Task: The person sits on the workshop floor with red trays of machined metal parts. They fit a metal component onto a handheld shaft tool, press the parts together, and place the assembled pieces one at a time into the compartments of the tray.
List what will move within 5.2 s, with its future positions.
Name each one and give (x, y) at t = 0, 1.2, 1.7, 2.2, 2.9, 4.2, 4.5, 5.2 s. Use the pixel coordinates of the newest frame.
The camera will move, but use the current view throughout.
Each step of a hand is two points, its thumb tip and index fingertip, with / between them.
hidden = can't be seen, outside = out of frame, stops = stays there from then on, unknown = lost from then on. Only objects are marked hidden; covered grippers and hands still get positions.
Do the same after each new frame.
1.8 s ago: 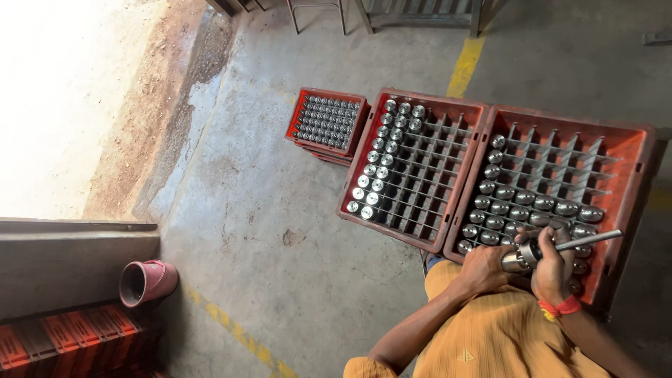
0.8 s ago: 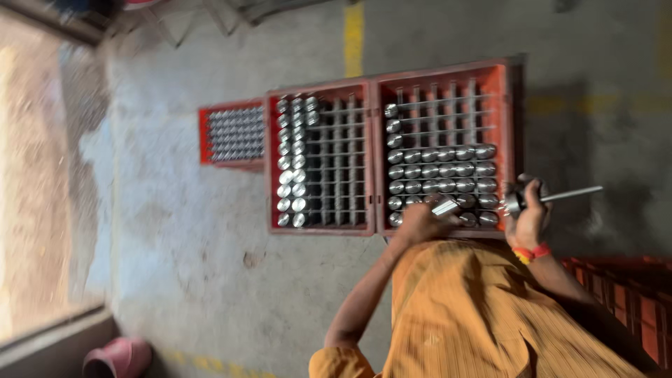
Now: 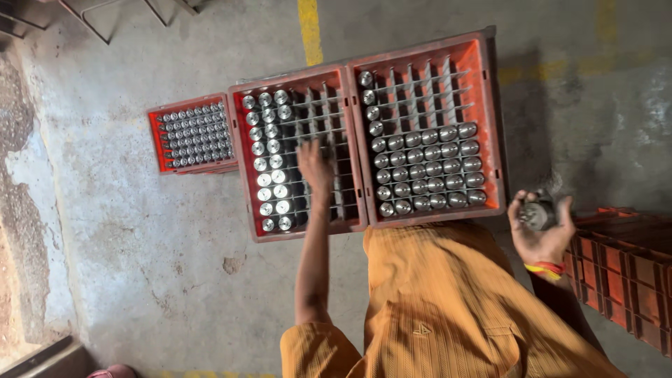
steel shaft tool with pronged head: (537, 213) (431, 209) (460, 224) (491, 228) (507, 239) (463, 220) (468, 217) (503, 217)
machined steel cylinder: (285, 111) (398, 223) (432, 228) (460, 229) (392, 125) stops
machined steel cylinder: (281, 97) (281, 97) (281, 97) (281, 97) (281, 97) (410, 222) (440, 225) (454, 212)
left hand: (329, 151)/(319, 132) (414, 225)/(401, 220) (447, 235)/(437, 213) (463, 236)/(463, 214) (370, 142)/(383, 124) (428, 222)/(419, 217) (460, 234)/(449, 216) (463, 224)/(456, 201)
right hand: (563, 199)/(537, 197) (425, 235)/(419, 199) (449, 250)/(438, 210) (477, 251)/(479, 209) (497, 251)/(504, 218) (455, 245)/(458, 207) (463, 242)/(460, 204) (486, 241)/(490, 202)

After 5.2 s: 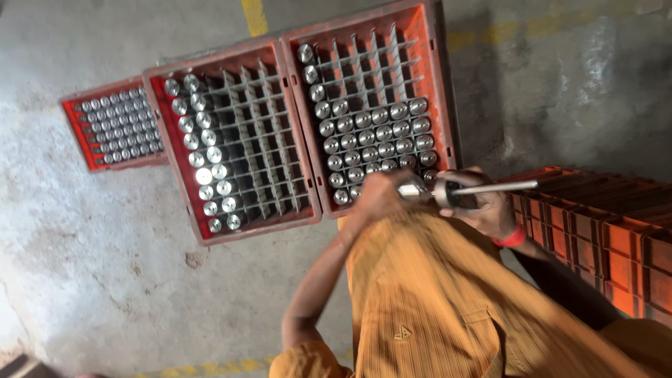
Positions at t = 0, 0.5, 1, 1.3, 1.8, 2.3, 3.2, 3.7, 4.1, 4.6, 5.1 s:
steel shaft tool with pronged head: (458, 192) (459, 190) (453, 208) (444, 220) (403, 197) (414, 207) (473, 189) (456, 201) (451, 212) (410, 185) (438, 198)
machined steel cylinder: (411, 191) (336, 87) stops
machined steel cylinder: (192, 82) (192, 82) (192, 82) (195, 82) (309, 190) (388, 214) (335, 69) stops
machined steel cylinder: (198, 102) (198, 102) (198, 102) (198, 102) (198, 102) (198, 102) (198, 102) (198, 102) (199, 111) (369, 194) (415, 201)
left hand: (422, 200)/(413, 177) (334, 97)/(344, 76) (222, 84)/(184, 66) (223, 77)/(194, 68) (341, 179)/(331, 186) (409, 217)/(400, 194) (334, 73)/(328, 41) (240, 109)/(212, 88) (226, 109)/(199, 99) (383, 190)/(375, 185) (430, 209)/(426, 189)
right hand: (443, 217)/(445, 178) (445, 208)/(453, 175) (439, 221)/(449, 189) (428, 234)/(439, 205) (393, 217)/(393, 182) (408, 234)/(390, 194) (457, 205)/(468, 173) (445, 217)/(451, 187) (440, 225)/(445, 197) (403, 208)/(403, 172) (439, 237)/(431, 193)

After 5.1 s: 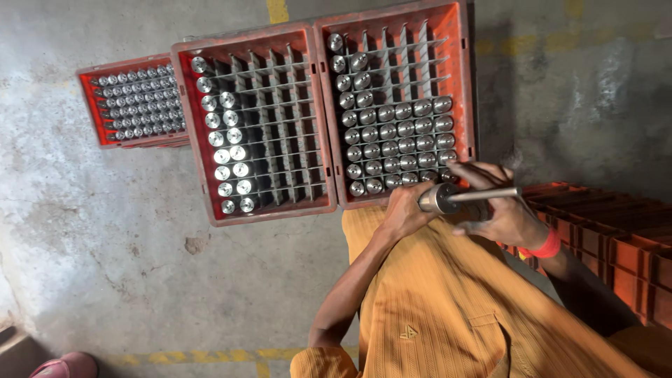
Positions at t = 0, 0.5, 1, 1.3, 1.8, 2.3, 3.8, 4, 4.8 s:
steel shaft tool with pronged head: (455, 197) (462, 197) (475, 191) (463, 199) (445, 193) (415, 179) (501, 192) (496, 198) (474, 188)
machined steel cylinder: (430, 200) (426, 197) (355, 44) (369, 47) (369, 47) (369, 47) (369, 47) (372, 38) (356, 41)
machined steel cylinder: (227, 100) (227, 100) (227, 100) (227, 100) (227, 110) (373, 191) (376, 84) (384, 95) (384, 95)
left hand: (442, 210)/(439, 190) (429, 207)/(425, 183) (338, 84)/(353, 47) (293, 123)/(285, 113) (245, 107)/(224, 95) (388, 194)/(380, 183) (361, 95)/(375, 74) (374, 66)/(378, 38) (273, 212)/(247, 193)
right hand: (453, 237)/(448, 192) (446, 214)/(452, 182) (458, 202)/(467, 177) (447, 209)/(455, 185) (433, 208)/(438, 180) (406, 204)/(405, 168) (488, 195)/(491, 177) (484, 201)/(487, 184) (482, 208)/(485, 203)

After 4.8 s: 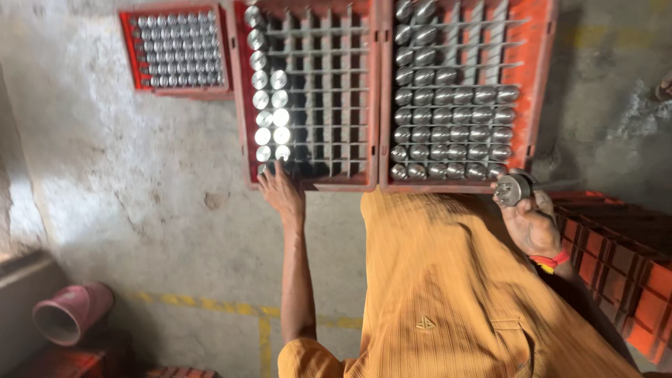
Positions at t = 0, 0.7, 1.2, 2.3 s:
steel shaft tool with pronged head: (517, 188) (458, 201) (456, 179) (527, 199)
machined steel cylinder: (278, 79) (279, 83) (395, 162) (482, 184)
left hand: (299, 181)/(276, 159) (292, 85)/(276, 73) (403, 162)/(393, 155) (469, 198)/(468, 169)
right hand: (522, 210)/(525, 205) (449, 223)/(454, 195) (445, 199)/(453, 170) (498, 214)/(522, 181)

